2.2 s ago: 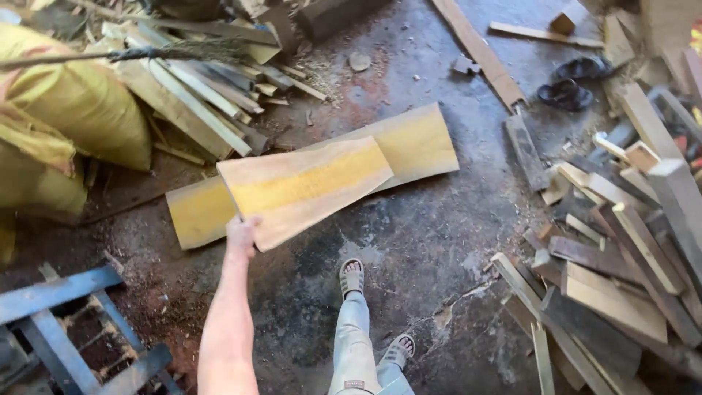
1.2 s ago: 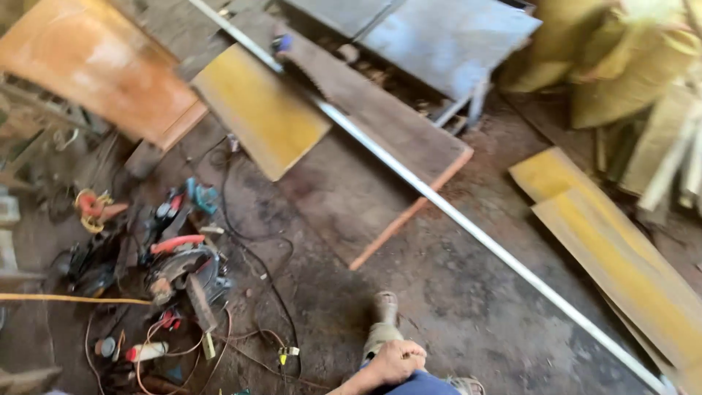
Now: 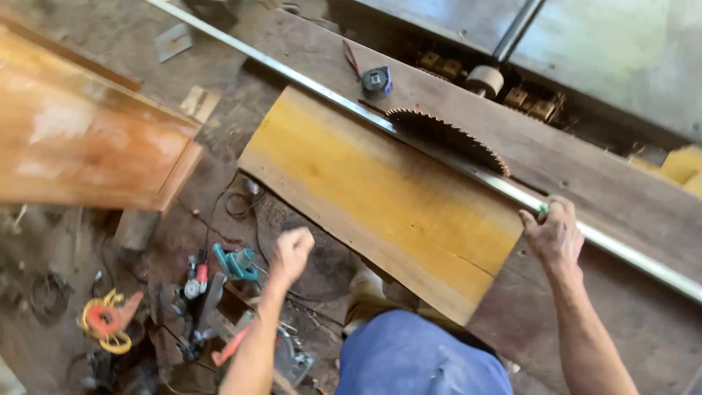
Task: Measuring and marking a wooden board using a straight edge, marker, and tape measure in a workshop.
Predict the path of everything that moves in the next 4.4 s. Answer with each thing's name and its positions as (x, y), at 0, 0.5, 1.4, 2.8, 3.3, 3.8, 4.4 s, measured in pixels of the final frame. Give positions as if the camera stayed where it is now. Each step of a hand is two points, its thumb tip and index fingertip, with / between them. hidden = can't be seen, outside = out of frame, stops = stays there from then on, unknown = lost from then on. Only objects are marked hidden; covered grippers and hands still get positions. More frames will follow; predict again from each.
long metal straight edge: (483, 176) (483, 176) (489, 206) (483, 207) (474, 212) (471, 240) (463, 236)
white marker with green end: (543, 210) (530, 238) (557, 236) hidden hidden (550, 278) (540, 255)
left hand: (308, 234)/(302, 248) (276, 132)/(264, 123) (287, 77)/(291, 78) (281, 94)/(285, 90) (280, 95)/(291, 89) (272, 96)/(290, 90) (269, 98)/(283, 92)
right hand: (522, 215)/(544, 224) (510, 232)/(520, 246) (558, 240)/(563, 239) unknown

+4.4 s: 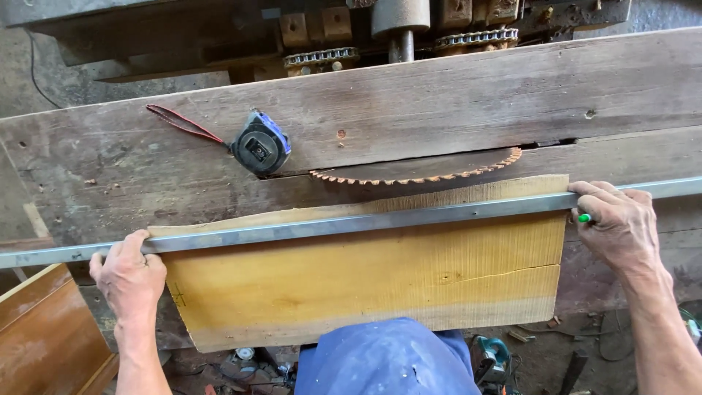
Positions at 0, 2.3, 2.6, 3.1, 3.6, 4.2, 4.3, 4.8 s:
long metal straight edge: (472, 212) (473, 209) (473, 208) (466, 205) (452, 206) (415, 213) (415, 212) (426, 207)
white marker with green end: (587, 218) (594, 222) (589, 220) (587, 216) (454, 265) (148, 226) (156, 227) (200, 223)
left hand: (139, 258)/(146, 234) (134, 257)/(149, 230) (135, 259)/(149, 233) (135, 263)/(145, 233) (246, 252)/(245, 231) (248, 248)/(248, 240) (249, 248)/(251, 243) (246, 247)/(249, 237)
right hand: (583, 205)/(586, 222) (581, 202)/(588, 217) (579, 200)/(585, 221) (581, 196)/(587, 217) (458, 273)/(451, 276) (144, 234)/(135, 225) (150, 235)/(142, 227) (192, 232)/(183, 227)

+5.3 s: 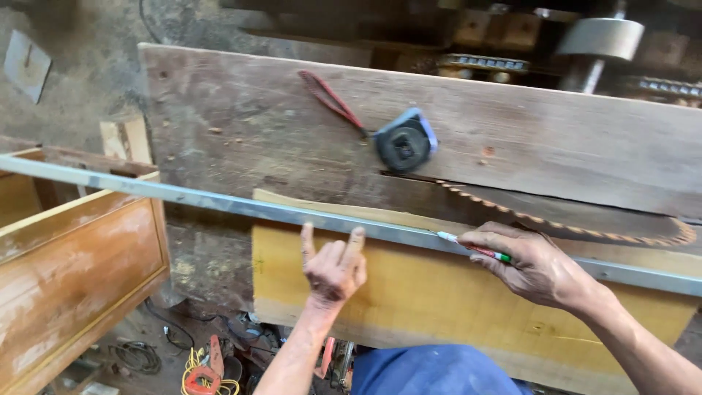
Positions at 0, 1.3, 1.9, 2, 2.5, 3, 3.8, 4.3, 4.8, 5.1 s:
long metal straight edge: (598, 272) (580, 270) (585, 267) (587, 266) (546, 260) (550, 264) (598, 269) (588, 261) stops
white marker with green end: (475, 247) outside (695, 319) (614, 312) (310, 215) (302, 209) (631, 309) (619, 335) (606, 365) outside
left hand: (354, 245)/(357, 227) (341, 253)/(357, 235) (356, 255)/(363, 236) (358, 253)/(364, 233) (358, 253)/(360, 255) (355, 250)/(359, 255) (315, 228)/(305, 206) (274, 262)/(278, 260) unknown
right hand: (478, 258)/(460, 240) outside (690, 335)/(671, 309) (611, 326)/(593, 305) (310, 224)/(295, 212) (295, 215)/(285, 205) (626, 313)/(601, 301) unknown

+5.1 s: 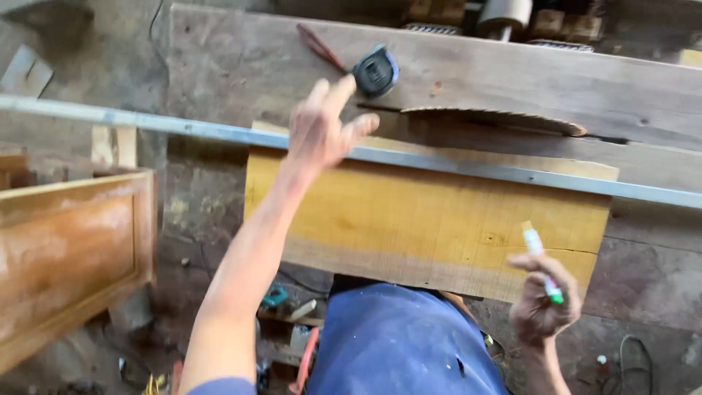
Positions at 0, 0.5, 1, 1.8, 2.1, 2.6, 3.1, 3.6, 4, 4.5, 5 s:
white marker with green end: (542, 263) (573, 308) (369, 289) (302, 116) (291, 118) (296, 108) (235, 214) (254, 233) (257, 234) (253, 234) (310, 220)
blue and black tape measure: (375, 74) (371, 73) (349, 333) (257, 289) (247, 290) (245, 288) (251, 287) (246, 289) (248, 289) (246, 290) (275, 299)
left hand: (374, 122)/(353, 84) (382, 101)/(368, 67) (365, 372)/(347, 298) (259, 300)/(268, 268) (233, 298)/(263, 268) (229, 292)/(260, 268) (242, 289)/(262, 262) (244, 290)/(264, 263) (247, 289)/(264, 263) (244, 291)/(262, 264) (278, 308)/(303, 274)
right hand: (540, 275)/(537, 254) (543, 286)/(544, 278) (350, 317)/(349, 304) (293, 125)/(290, 125) (279, 129)/(279, 130) (282, 119)/(283, 118) (228, 222)/(236, 227) (252, 255)/(247, 249) (255, 252)/(250, 248) (250, 252)/(248, 247) (301, 226)/(291, 227)

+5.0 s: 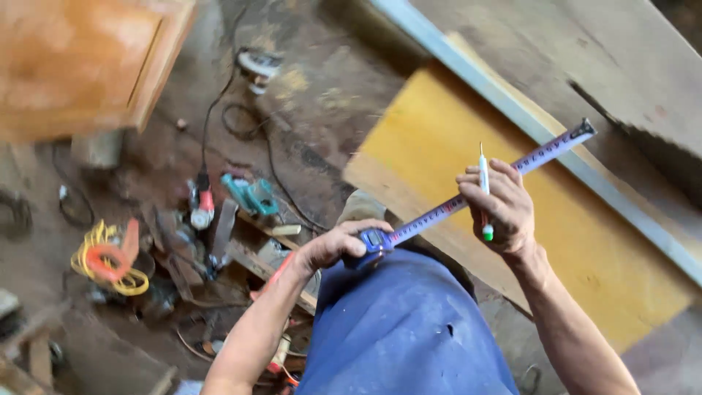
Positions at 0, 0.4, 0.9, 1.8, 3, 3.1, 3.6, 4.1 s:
white marker with green end: (485, 195) (574, 312) (660, 339) (650, 362) (631, 355) (633, 356) (671, 362) (699, 386)
blue and black tape measure: (371, 246) (486, 324) outside (584, 389) (574, 382) (575, 383) outside outside
left hand: (362, 254)/(390, 229) (471, 330)/(480, 302) (587, 392)/(585, 361) (572, 383)/(575, 356) (568, 379)/(569, 353) (567, 379)/(568, 352) outside/(592, 368) outside/(651, 369)
right hand: (463, 193)/(455, 190) (560, 320)/(561, 308) (649, 343)/(642, 336) (635, 369)/(631, 366) (618, 364)/(617, 360) (621, 366)/(619, 361) (658, 367)/(653, 357) (677, 380)/(670, 370)

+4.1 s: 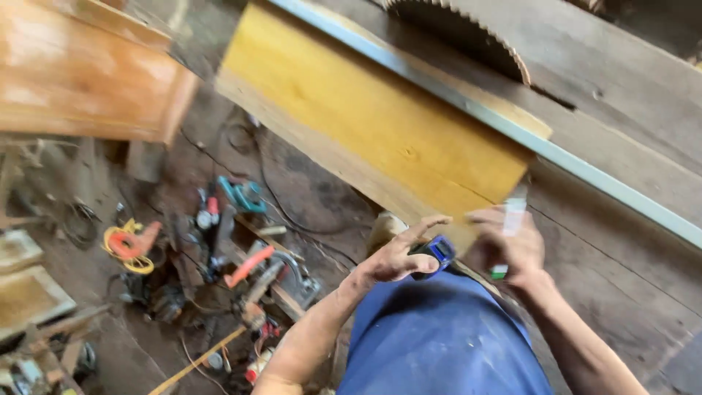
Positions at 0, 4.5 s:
long metal straight edge: (469, 106) (435, 216)
blue and black tape measure: (433, 256) outside
left hand: (432, 266)/(447, 217) (235, 62)/(241, 49)

